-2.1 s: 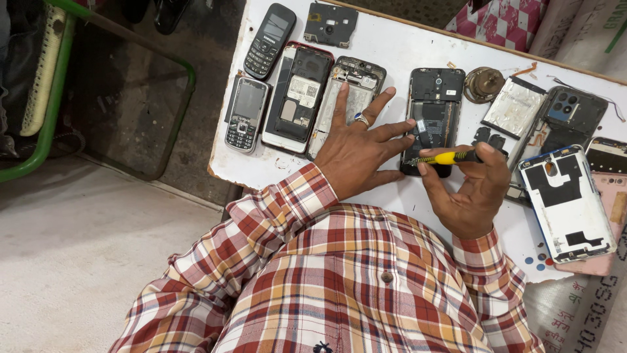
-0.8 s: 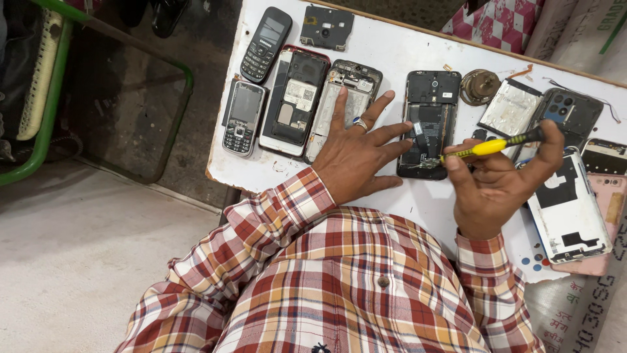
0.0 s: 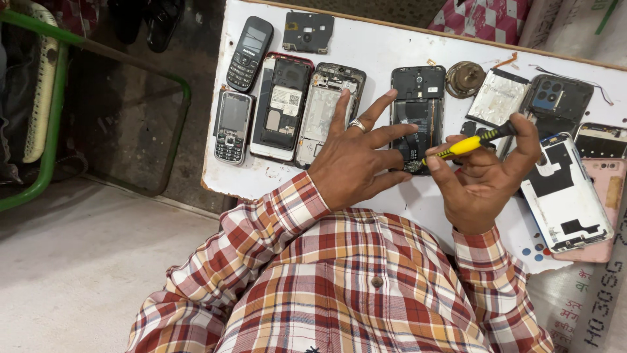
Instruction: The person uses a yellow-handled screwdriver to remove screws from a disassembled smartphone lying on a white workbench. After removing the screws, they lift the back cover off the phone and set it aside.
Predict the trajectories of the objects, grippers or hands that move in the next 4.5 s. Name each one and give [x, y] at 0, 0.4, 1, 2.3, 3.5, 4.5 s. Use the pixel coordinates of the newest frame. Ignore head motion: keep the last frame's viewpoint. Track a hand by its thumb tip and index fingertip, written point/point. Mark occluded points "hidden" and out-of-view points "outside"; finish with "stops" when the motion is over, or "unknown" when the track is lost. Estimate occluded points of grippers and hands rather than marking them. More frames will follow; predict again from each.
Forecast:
yellow-handled screwdriver: [467, 145] [504, 141] [463, 200] hidden [484, 187] [484, 187]
opened black smartphone: [416, 120] [416, 120] [416, 120] [425, 122] [423, 150] [420, 176]
black motherboard cover plate: [418, 82] [418, 82] [418, 82] [418, 82] [431, 115] [442, 143]
narrow black speaker cover: [415, 168] [415, 168] [415, 168] [409, 168] [413, 194] [398, 224]
left hand: [405, 183]/[392, 176] [400, 185]/[395, 163] [392, 178]/[392, 152] [404, 188]/[401, 153] [430, 163]/[393, 107] [425, 175]/[437, 136]
right hand: [436, 158]/[510, 125] [468, 151]/[557, 123] [450, 205]/[456, 166] [416, 182]/[423, 167] [421, 210]/[455, 135] [455, 167]/[471, 126]

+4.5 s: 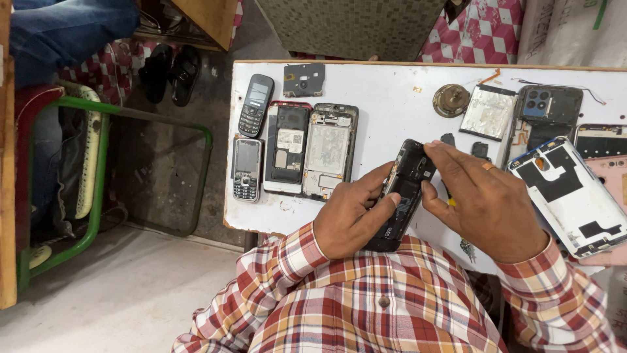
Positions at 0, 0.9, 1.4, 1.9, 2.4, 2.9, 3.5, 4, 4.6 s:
opened black smartphone: [400, 195] [364, 188] [352, 185] [354, 181] [352, 167] [364, 168] [348, 162] [339, 156] [363, 171]
black motherboard cover plate: [416, 162] [436, 168] [405, 183] [389, 177] [377, 176] stops
narrow black speaker cover: [383, 244] [355, 238] [343, 235] [349, 229] [359, 216] [363, 216] [373, 230] [379, 211] [389, 219]
left hand: [393, 197]/[403, 158] [349, 187]/[350, 155] [334, 185]/[338, 154] [336, 183]/[343, 154] [331, 168]/[335, 144] [347, 179]/[347, 147] [331, 166]/[331, 141] [316, 160]/[321, 140] [332, 170]/[343, 148]
right hand: [426, 185]/[430, 146] [450, 182]/[459, 126] [425, 191]/[417, 171] [415, 186]/[424, 164] [375, 236]/[381, 200] [381, 221]/[386, 206] [392, 233]/[397, 227] [395, 221]/[405, 212] [397, 169]/[390, 153]

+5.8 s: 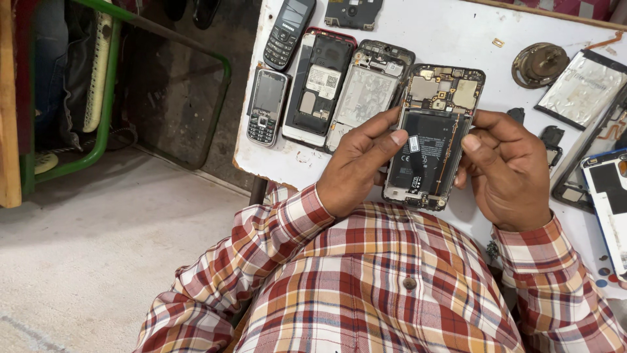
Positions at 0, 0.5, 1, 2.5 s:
opened black smartphone: [433, 137] [442, 131] [441, 134] [522, 128]
left hand: [398, 134]/[414, 104] [404, 150]/[415, 109] [405, 160]/[410, 113] [444, 231]/[471, 193]
right hand: [471, 138]/[460, 118] [478, 133]/[470, 111] [480, 135]/[469, 114] [583, 140]/[502, 84]

